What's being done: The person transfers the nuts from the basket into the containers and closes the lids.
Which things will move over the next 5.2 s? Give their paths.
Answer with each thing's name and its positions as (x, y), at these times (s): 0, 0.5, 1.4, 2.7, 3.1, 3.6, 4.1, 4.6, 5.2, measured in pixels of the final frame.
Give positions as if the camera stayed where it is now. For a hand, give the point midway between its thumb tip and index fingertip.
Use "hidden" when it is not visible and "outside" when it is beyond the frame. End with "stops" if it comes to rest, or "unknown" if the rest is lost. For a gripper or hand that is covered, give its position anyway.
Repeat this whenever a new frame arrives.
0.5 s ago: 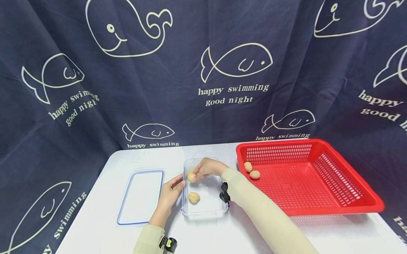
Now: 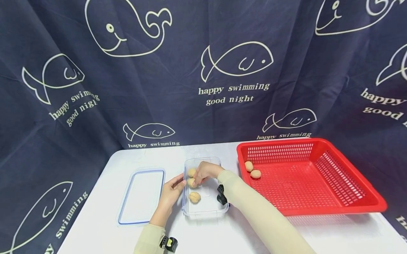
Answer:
right hand: (197, 183) (199, 182) (200, 159) (246, 148) (257, 153) (259, 159) (260, 169) (261, 173) (260, 174)

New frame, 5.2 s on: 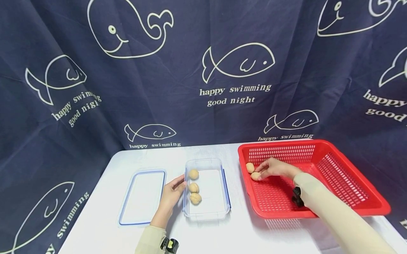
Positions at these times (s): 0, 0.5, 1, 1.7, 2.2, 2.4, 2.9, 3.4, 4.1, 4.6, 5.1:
walnut: (256, 176) (255, 176) (258, 172) (258, 161) (248, 154) (241, 153) (222, 150) (205, 152) (193, 168) (192, 175) (194, 179)
right hand: (261, 175) (261, 176) (264, 172) (264, 162) (255, 155) (248, 154) (227, 152) (210, 154) (198, 168) (197, 176) (198, 180)

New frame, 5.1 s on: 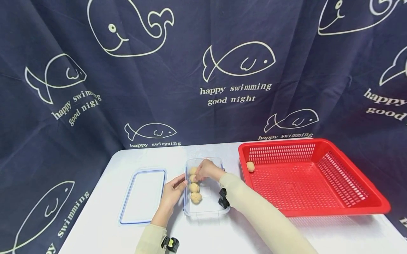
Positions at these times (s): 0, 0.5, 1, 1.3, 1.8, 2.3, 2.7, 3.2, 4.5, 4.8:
walnut: (251, 167) (251, 167) (251, 167) (251, 167) (251, 167) (251, 167) (251, 167) (250, 167) (255, 157) (255, 153)
right hand: (199, 179) (201, 171) (209, 149) (222, 143) (246, 142) (257, 150) (257, 159) (256, 167) (261, 157) (262, 154)

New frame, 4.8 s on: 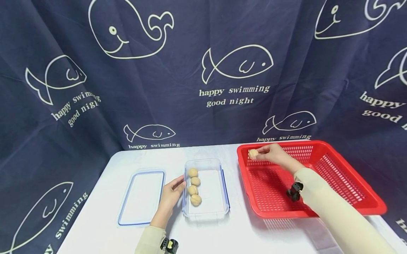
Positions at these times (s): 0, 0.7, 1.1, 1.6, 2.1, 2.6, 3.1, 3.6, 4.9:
walnut: (253, 154) (242, 147) (234, 146) (212, 154) (199, 169) (192, 189) (194, 202) (194, 207) (196, 207)
right hand: (260, 155) (248, 149) (239, 148) (217, 156) (203, 172) (197, 192) (199, 206) (201, 210) (202, 205)

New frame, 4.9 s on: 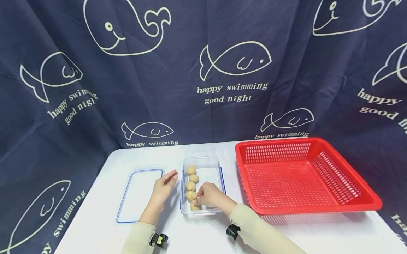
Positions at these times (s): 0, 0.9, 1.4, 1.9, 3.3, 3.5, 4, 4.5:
clear plastic lid with blue rim: (140, 195) (140, 195) (140, 195) (140, 196) (165, 161) (173, 156) (184, 147) (189, 144)
left hand: (179, 174) (141, 172) (130, 179) (131, 184) (147, 156) (154, 152) (163, 146) (167, 148)
right hand: (200, 202) (171, 175) (155, 185) (154, 196) (187, 159) (195, 154) (211, 144) (219, 140)

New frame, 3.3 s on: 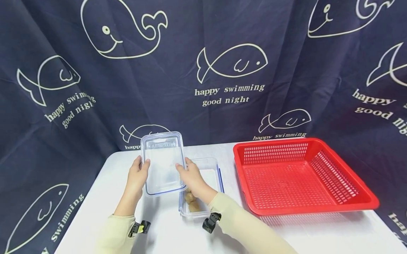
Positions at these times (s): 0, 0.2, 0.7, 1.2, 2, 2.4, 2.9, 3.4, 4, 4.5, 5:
clear plastic lid with blue rim: (163, 163) (171, 158) (183, 148) (188, 145) (190, 165) (190, 174) (198, 182) (201, 185) stops
left hand: (145, 158) (152, 154) (162, 148) (165, 149) (171, 161) (176, 165) (183, 173) (186, 178) (183, 181) stops
right hand: (185, 161) (193, 155) (209, 145) (217, 142) (214, 155) (216, 162) (220, 173) (221, 175) (224, 178) stops

